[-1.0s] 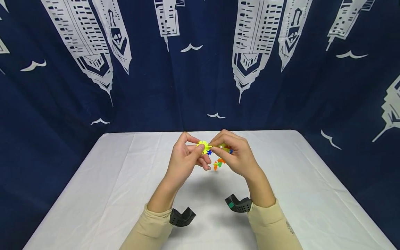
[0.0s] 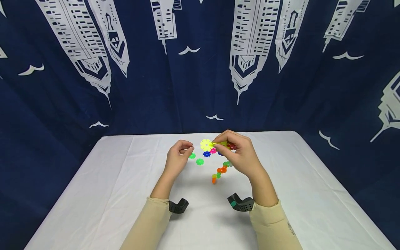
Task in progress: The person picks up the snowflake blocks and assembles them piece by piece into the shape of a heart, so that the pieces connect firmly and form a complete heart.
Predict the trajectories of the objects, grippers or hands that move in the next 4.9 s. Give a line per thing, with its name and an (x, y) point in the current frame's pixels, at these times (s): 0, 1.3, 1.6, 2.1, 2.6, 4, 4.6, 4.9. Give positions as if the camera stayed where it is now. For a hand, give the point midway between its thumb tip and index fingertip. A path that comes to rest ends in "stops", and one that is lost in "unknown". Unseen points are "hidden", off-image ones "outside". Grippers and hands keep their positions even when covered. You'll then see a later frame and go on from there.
multicolored snowflake block chain: (226, 165) (229, 165) (229, 165) (230, 166) (231, 167) (232, 169) (227, 165) (227, 166)
white snowflake block: hidden (189, 156) (189, 160) (189, 165) (188, 153) (198, 146) (197, 148) (198, 149)
left hand: (197, 147) (194, 154) (197, 160) (196, 165) (196, 154) (204, 146) (204, 150) (206, 151)

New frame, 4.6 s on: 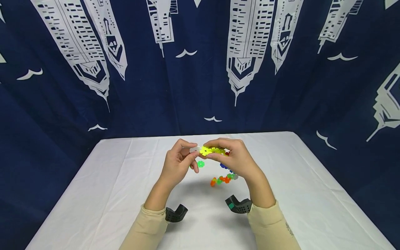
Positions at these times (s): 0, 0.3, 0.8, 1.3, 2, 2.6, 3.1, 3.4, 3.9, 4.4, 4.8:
white snowflake block: (194, 149) (196, 151) (197, 152) (198, 150) (201, 148) stops
green snowflake block: (193, 165) (193, 165) (193, 165) (193, 165) (193, 165) (192, 164) (193, 167) (193, 168) (190, 170) (188, 156) (188, 148)
left hand: (202, 151) (204, 152) (204, 154) (206, 152) (202, 151) (198, 161) (198, 165) (199, 167) (199, 170) (197, 158) (196, 144)

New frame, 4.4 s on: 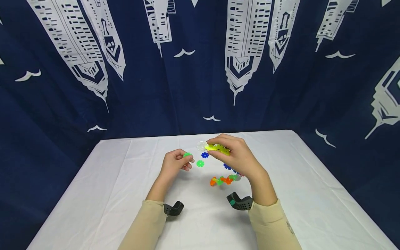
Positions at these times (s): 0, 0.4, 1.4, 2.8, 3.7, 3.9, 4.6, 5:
green snowflake block: (187, 156) (187, 147) (193, 148) (194, 144) (200, 140) (200, 141) stops
green snowflake block: (200, 164) (200, 164) (200, 164) (200, 164) (200, 164) (200, 163) (196, 167) (194, 169)
left hand: (196, 158) (195, 144) (199, 146) (194, 140) (202, 162) (205, 164) (202, 167) (201, 168)

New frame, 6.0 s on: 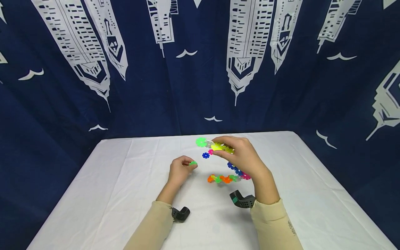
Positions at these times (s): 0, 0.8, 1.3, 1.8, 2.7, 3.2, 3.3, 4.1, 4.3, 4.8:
multicolored snowflake block chain: (232, 166) (231, 174) (229, 172) (228, 172) (227, 170) (227, 170) (227, 170) (228, 178) (227, 177) (232, 169)
white snowflake block: (209, 144) (216, 145) (215, 147) (215, 147) (215, 150) (216, 150) (216, 150) (217, 151) (215, 150) hidden
green snowflake block: (201, 142) (207, 143) (207, 148) (206, 148) (207, 150) (206, 150) (206, 151) (208, 151) (207, 150) (212, 147)
green snowflake block: (193, 163) (189, 145) (193, 146) (195, 147) (196, 148) (196, 149) (196, 149) (199, 150) (198, 148) (204, 145)
left hand: (200, 164) (197, 144) (201, 144) (204, 147) (206, 149) (206, 150) (207, 151) (208, 150) (206, 148) (201, 148)
right hand: (217, 148) (223, 148) (215, 149) (213, 150) (211, 152) (210, 153) (210, 153) (209, 153) (209, 152) (213, 148)

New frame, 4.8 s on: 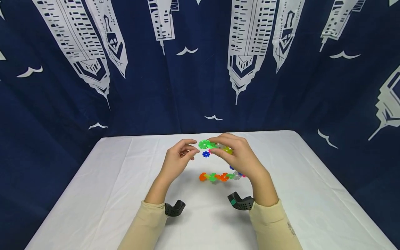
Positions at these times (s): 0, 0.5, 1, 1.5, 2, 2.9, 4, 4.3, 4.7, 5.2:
blue snowflake block: (206, 154) (206, 154) (206, 151) (205, 154) (198, 164) (182, 172) (184, 153) (184, 146) (190, 149) (191, 150)
pink snowflake block: (212, 150) (212, 150) (212, 150) (211, 152) (204, 161) (193, 165) stops
left hand: (202, 147) (209, 150) (213, 149) (212, 154) (205, 163) (189, 171) (188, 148) (193, 145) (200, 149) (201, 150)

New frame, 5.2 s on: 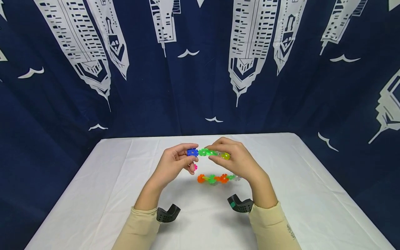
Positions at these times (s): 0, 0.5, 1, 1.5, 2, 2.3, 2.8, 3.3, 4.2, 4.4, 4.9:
pink snowflake block: (195, 167) (195, 167) (195, 167) (195, 167) (195, 167) (195, 167) (195, 167) (194, 168) (191, 171) (191, 170) (188, 150)
left hand: (201, 152) (203, 151) (204, 152) (205, 153) (200, 152) (197, 155) (198, 165) (198, 169) (198, 172) (197, 170) (193, 149)

